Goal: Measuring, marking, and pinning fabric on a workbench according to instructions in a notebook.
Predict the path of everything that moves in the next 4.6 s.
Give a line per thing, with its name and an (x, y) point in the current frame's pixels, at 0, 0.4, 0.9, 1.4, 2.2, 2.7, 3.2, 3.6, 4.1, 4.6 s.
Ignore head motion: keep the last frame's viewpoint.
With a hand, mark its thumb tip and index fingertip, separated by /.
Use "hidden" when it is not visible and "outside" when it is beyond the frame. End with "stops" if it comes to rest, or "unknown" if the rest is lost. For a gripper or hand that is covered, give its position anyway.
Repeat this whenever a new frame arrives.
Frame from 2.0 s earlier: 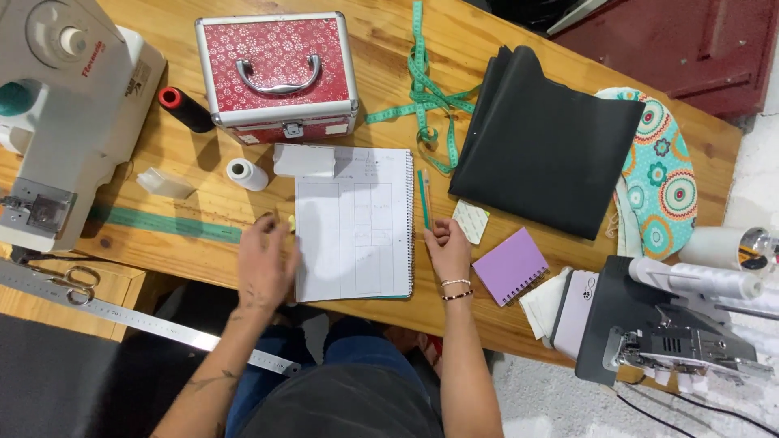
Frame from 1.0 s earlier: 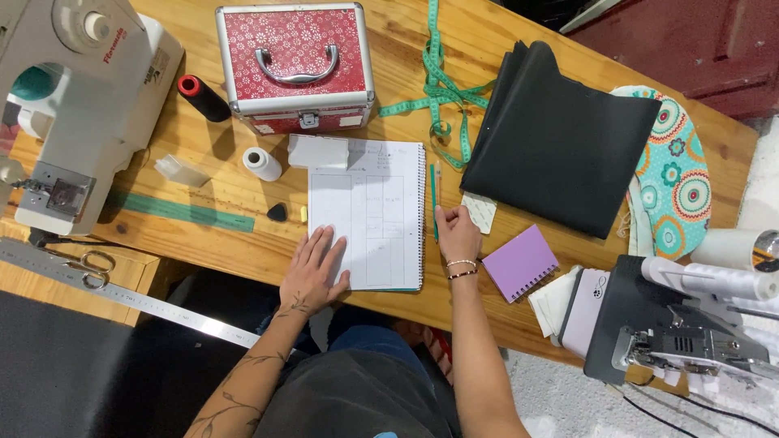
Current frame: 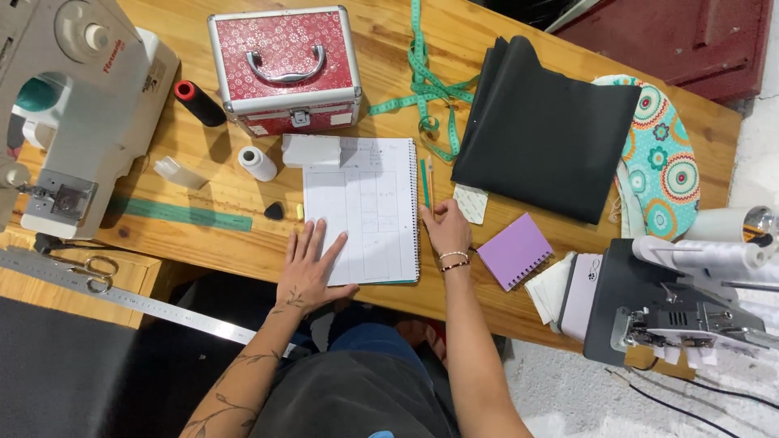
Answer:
right hand: (418, 207)/(436, 213) (419, 207)/(435, 213) (418, 207)/(435, 213) (420, 206)/(435, 214) (420, 206)/(436, 213) (430, 201)/(437, 213) (396, 206)/(432, 210) (383, 215)/(429, 208) (390, 215)/(429, 209) (406, 203)/(430, 209)

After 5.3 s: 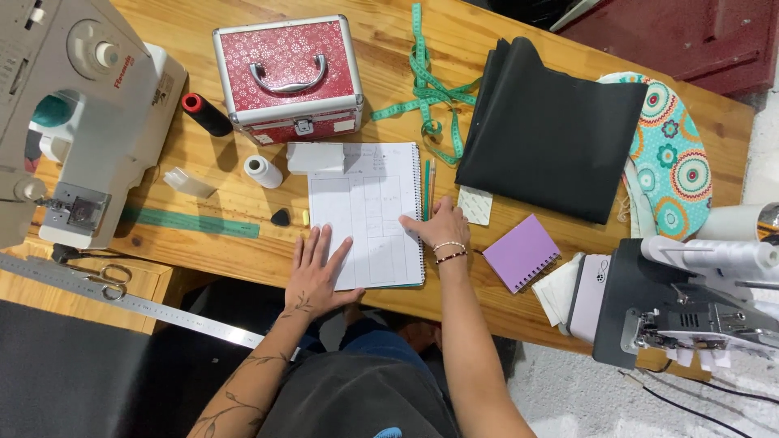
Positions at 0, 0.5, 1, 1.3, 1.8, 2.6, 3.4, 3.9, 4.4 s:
left hand: (364, 292)/(352, 239) (364, 295)/(351, 240) (308, 300)/(305, 280) (161, 376)/(158, 367) outside outside outside stops
right hand: (397, 218)/(435, 213) (393, 205)/(436, 203) (425, 236)/(437, 238) (371, 273)/(374, 274) (262, 345)/(265, 348) (201, 407)/(206, 406) (193, 419)/(198, 418) stops

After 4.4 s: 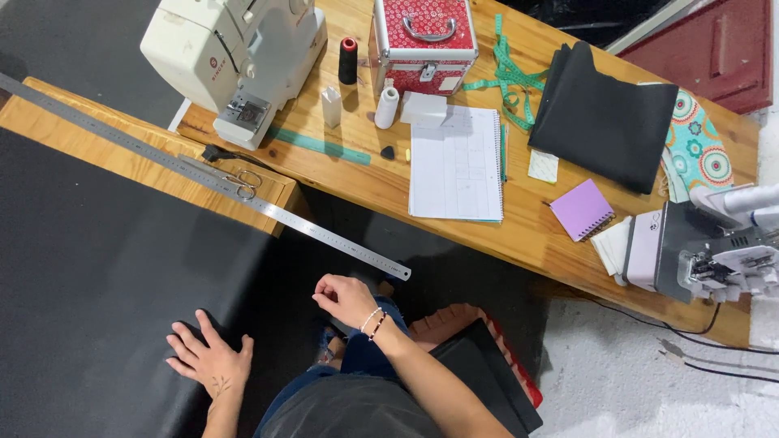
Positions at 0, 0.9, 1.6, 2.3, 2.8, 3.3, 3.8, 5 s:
large black fabric sheet: (116, 298) (116, 298) (116, 298) (116, 298) (116, 298) (116, 298) (127, 295) (159, 295)
right hand: (316, 297)/(320, 297) (314, 286)/(317, 288) (323, 282)/(325, 282) (321, 281)/(323, 282) (306, 281)/(309, 282) (247, 278)/(275, 235) (253, 272)/(277, 234) (300, 287)/(308, 276)

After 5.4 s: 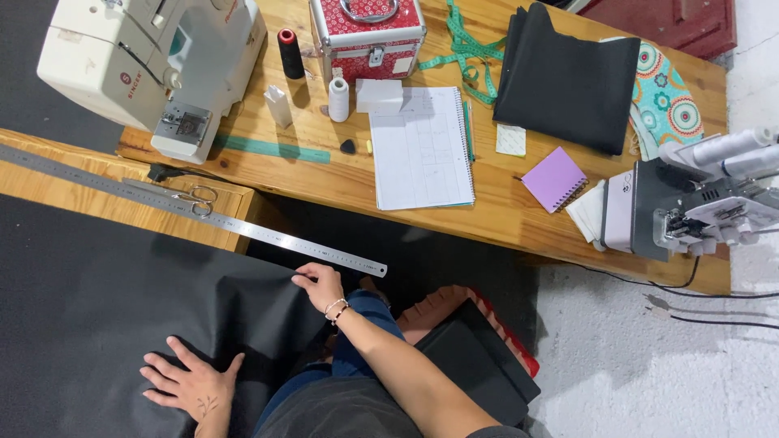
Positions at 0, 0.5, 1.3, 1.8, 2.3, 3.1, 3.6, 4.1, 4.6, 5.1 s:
left hand: (243, 358)/(168, 341) (233, 341)/(173, 339) (397, 207)/(397, 178) (406, 204)/(410, 164) stops
right hand: (293, 278)/(295, 274) (332, 259)/(319, 260) (493, 192)/(496, 189) (488, 181)/(502, 164) stops

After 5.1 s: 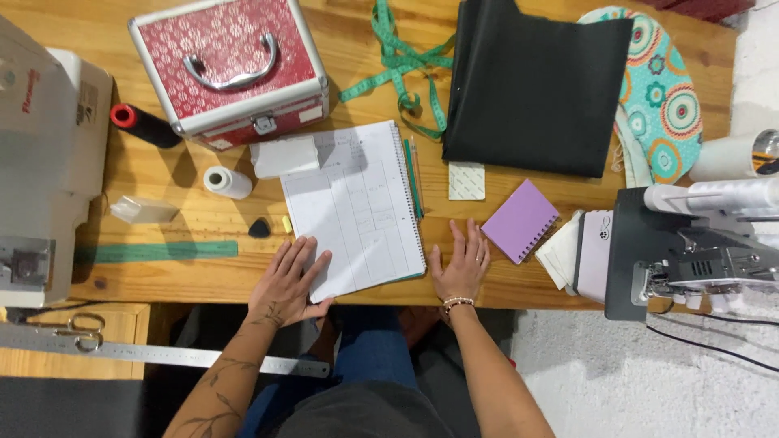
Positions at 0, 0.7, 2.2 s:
green pencil: (413, 179) (413, 179) (451, 236)
left hand: (333, 300)/(333, 251) (335, 296)/(331, 255) (333, 302)/(322, 279)
right hand: (436, 248)/(451, 223) (441, 200)/(469, 184) (452, 266)/(454, 257)

